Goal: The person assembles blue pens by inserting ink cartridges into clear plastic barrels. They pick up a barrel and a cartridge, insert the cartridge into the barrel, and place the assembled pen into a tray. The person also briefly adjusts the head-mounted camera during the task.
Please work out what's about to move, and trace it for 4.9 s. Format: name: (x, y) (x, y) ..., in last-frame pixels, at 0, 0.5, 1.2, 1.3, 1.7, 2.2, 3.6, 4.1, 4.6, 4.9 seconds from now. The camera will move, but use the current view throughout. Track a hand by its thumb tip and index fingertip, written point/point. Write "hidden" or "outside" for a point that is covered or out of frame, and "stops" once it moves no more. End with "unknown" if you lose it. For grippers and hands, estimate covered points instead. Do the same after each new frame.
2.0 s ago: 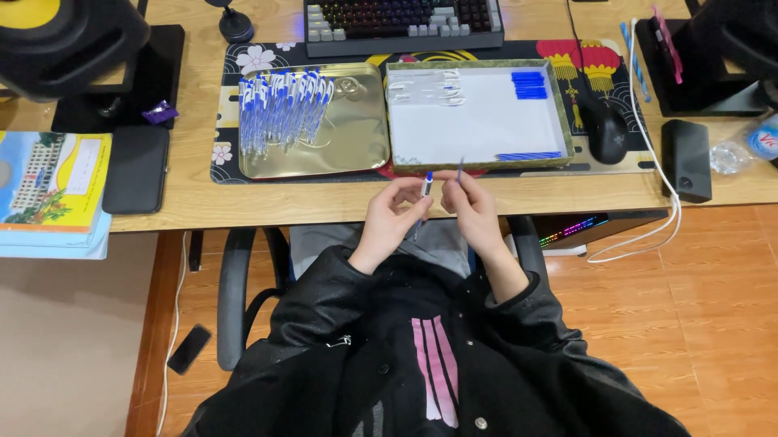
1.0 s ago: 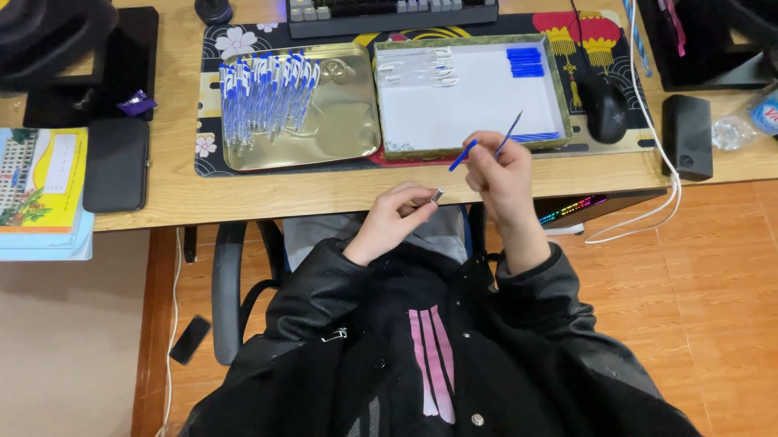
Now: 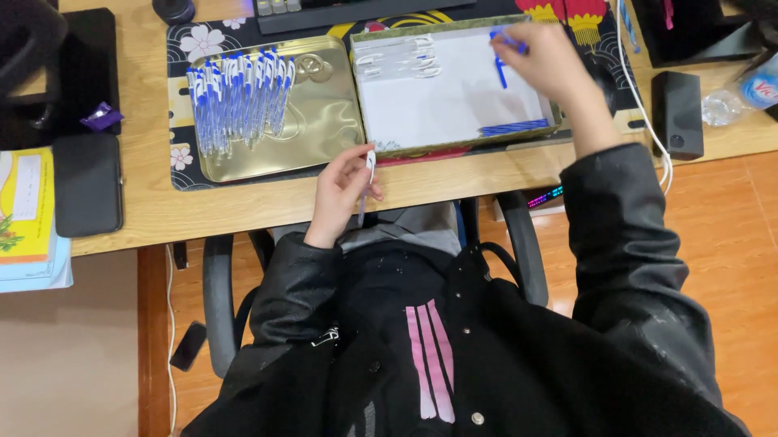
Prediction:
thin blue ink cartridge: (509, 40) (521, 46) hidden hidden hidden (451, 125) (520, 41) (446, 53) (426, 42) (413, 76)
clear pen barrel with white clip: (366, 186) (371, 195) (370, 191) (371, 192) (372, 191) (373, 190) (463, 57) (416, 61) (401, 49) (392, 76)
left hand: (369, 169)/(375, 148) (367, 172)/(369, 157) (368, 169)/(371, 153) (368, 169)/(371, 154) (368, 168)/(372, 153) (354, 165)/(354, 144) (371, 175)/(375, 166) stops
right hand: (496, 46)/(491, 40) (519, 57)/(524, 68) (512, 68)/(515, 67) (512, 61)/(520, 55) (517, 54)/(524, 41) (439, 135)/(438, 131) (470, 33)/(461, 31) (425, 68)/(417, 53) (407, 54)/(402, 52) (412, 90)/(410, 71)

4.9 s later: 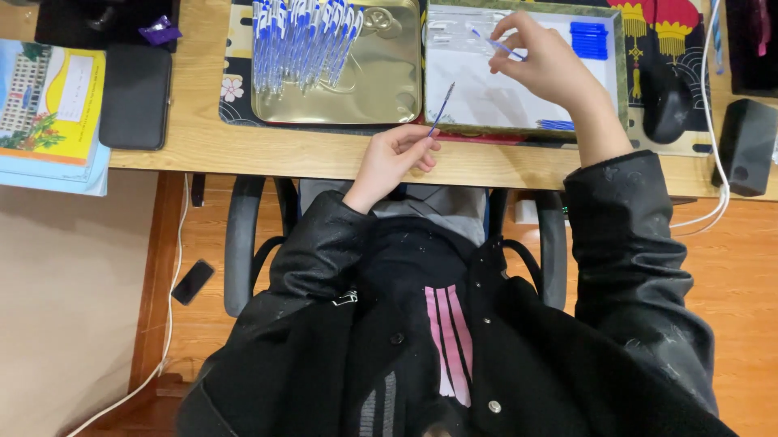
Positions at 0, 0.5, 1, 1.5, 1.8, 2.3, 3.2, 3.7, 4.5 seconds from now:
thin blue ink cartridge: (500, 46) (466, 48) (476, 63) (468, 90) (454, 96) (458, 99) (472, 94) (575, 96) (582, 107)
thin blue ink cartridge: (440, 112) (440, 108) (436, 108) (437, 101) (436, 101) (427, 104) (464, 91) (570, 113) hidden
left hand: (432, 141)/(438, 136) (431, 141)/(438, 134) (429, 137)/(435, 129) (428, 138)/(433, 128) (428, 139)/(434, 128) (427, 136)/(432, 127) (437, 141)/(432, 110) (432, 136)/(440, 127) (364, 83)/(361, 71)
right hand: (494, 62)/(497, 40) (469, 53)/(476, 46) (448, 71)/(444, 81) (456, 116)/(453, 109) (441, 124)/(439, 115) (447, 126)/(444, 116) (452, 107)/(443, 88) (577, 113)/(575, 118) (571, 120)/(564, 121)

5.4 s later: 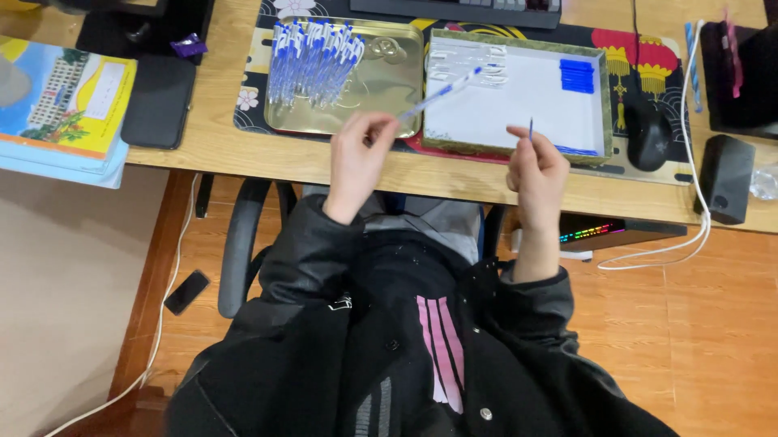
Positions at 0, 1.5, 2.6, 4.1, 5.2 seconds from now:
thin blue ink cartridge: (531, 131) (483, 180) (474, 186) (507, 168) (571, 66)
clear pen barrel with white clip: (435, 96) (435, 164) (431, 161) (452, 176) (420, 160)
blue pen plunger: (477, 70) (438, 125) (415, 127) (469, 163) (575, 81)
left hand: (397, 127)/(395, 124) (439, 163)/(444, 146) (431, 156)/(432, 138) (458, 186)/(452, 168) (424, 149)/(427, 142)
right hand: (523, 141)/(510, 131) (460, 167)/(450, 159) (450, 168)/(443, 160) (472, 164)/(471, 158) (572, 70)/(579, 61)

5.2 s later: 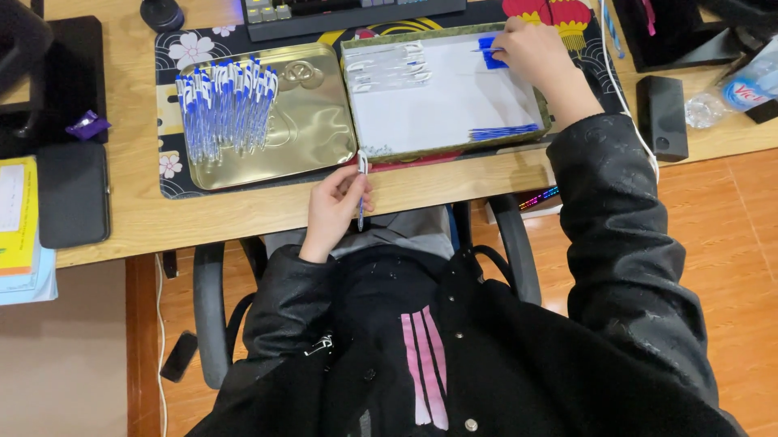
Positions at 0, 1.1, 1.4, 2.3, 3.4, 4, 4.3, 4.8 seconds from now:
thin blue ink cartridge: (490, 50) (443, 180) (426, 172) (500, 96) (396, 80) (398, 113) (413, 82) (381, 122)
clear pen barrel with white clip: (362, 191) (384, 174) (401, 158) (466, 45) hidden hidden hidden hidden
left hand: (363, 180)/(365, 171) (352, 172)/(346, 165) (370, 180)/(369, 171) (367, 183)/(373, 169) stops
right hand: (491, 54)/(496, 44) (415, 179)/(407, 168) (387, 172)/(384, 168) (456, 70)/(451, 62) (390, 88)/(381, 93) (368, 128)/(370, 134) (390, 99)/(387, 99) (376, 146)/(375, 140)

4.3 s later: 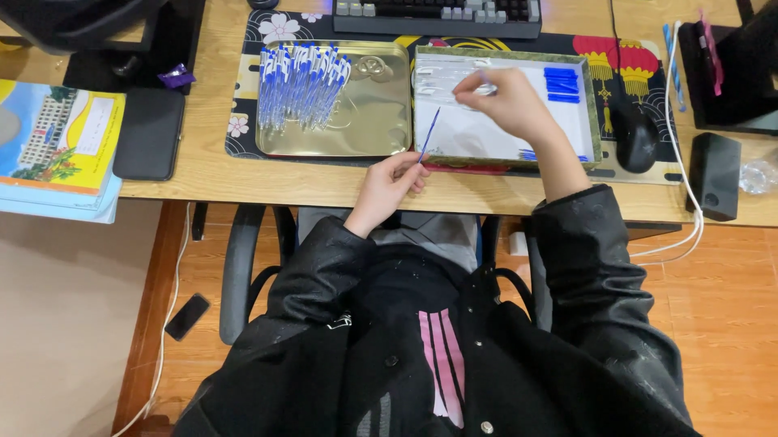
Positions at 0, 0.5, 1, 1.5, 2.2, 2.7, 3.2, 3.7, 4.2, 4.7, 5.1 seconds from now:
thin blue ink cartridge: (484, 83) (440, 119) (437, 134) (526, 120) (561, 136) (564, 127) (559, 136) (550, 139) (521, 145) (468, 192) (490, 174)
thin blue ink cartridge: (428, 136) (429, 139) (417, 139) (527, 124) (545, 153) hidden hidden hidden hidden hidden hidden
clear pen barrel with white clip: hidden hidden hidden hidden hidden hidden hidden hidden (440, 148) (446, 192) (427, 189)
blue pen plunger: hidden hidden hidden hidden hidden hidden hidden hidden (486, 127) (468, 189) (453, 171)
left hand: (418, 168)/(426, 157) (419, 170)/(427, 157) (416, 168)/(423, 155) (417, 164)/(427, 160) (416, 166)/(427, 159) (363, 133)/(369, 122) (334, 125)/(322, 116) (332, 126)/(319, 122) (404, 168)/(404, 163) (439, 198)/(447, 190) (435, 193)/(435, 177)
right hand: (459, 95)/(456, 95) (431, 140)/(431, 135) (417, 140)/(410, 137) (530, 124)/(526, 119) (552, 148)/(557, 145) (552, 133)/(574, 153) (548, 142)/(550, 150) (547, 148)/(535, 153) (509, 152)/(498, 127) (442, 191)/(439, 185) (477, 172)/(454, 169)

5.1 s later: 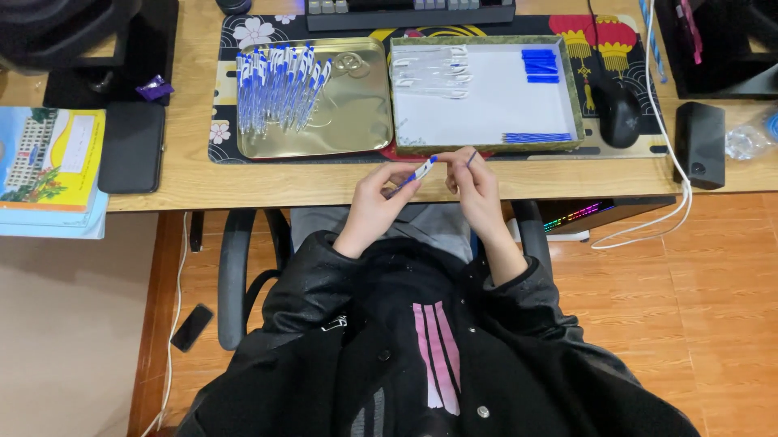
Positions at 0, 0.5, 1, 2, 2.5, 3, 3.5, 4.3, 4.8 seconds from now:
thin blue ink cartridge: (470, 159) (454, 177) (443, 184) (452, 185) (451, 171) (487, 161) (629, 82) (524, 63) (545, 66)
clear pen barrel with white clip: (410, 180) (396, 169) (396, 173) (408, 184) (420, 186) (424, 192) (385, 164) (378, 156) (374, 163)
blue pen plunger: (434, 159) (398, 143) (385, 139) (399, 155) (433, 173) (447, 174) (569, 87) (536, 77) (542, 75)
left hand: (418, 183)/(417, 167) (399, 171)/(398, 159) (391, 163)/(393, 152) (409, 177)/(407, 162) (427, 194)/(422, 178) (430, 199)/(429, 184) (385, 161)/(391, 160) (380, 144)/(387, 151) (376, 144)/(374, 116)
right hand: (458, 158)/(435, 158) (445, 170)/(428, 162) (428, 179)/(416, 165) (429, 178)/(413, 174) (433, 177)/(424, 169) (453, 169)/(449, 163) (588, 72)/(582, 69) (536, 68)/(541, 70) (542, 78)/(541, 73)

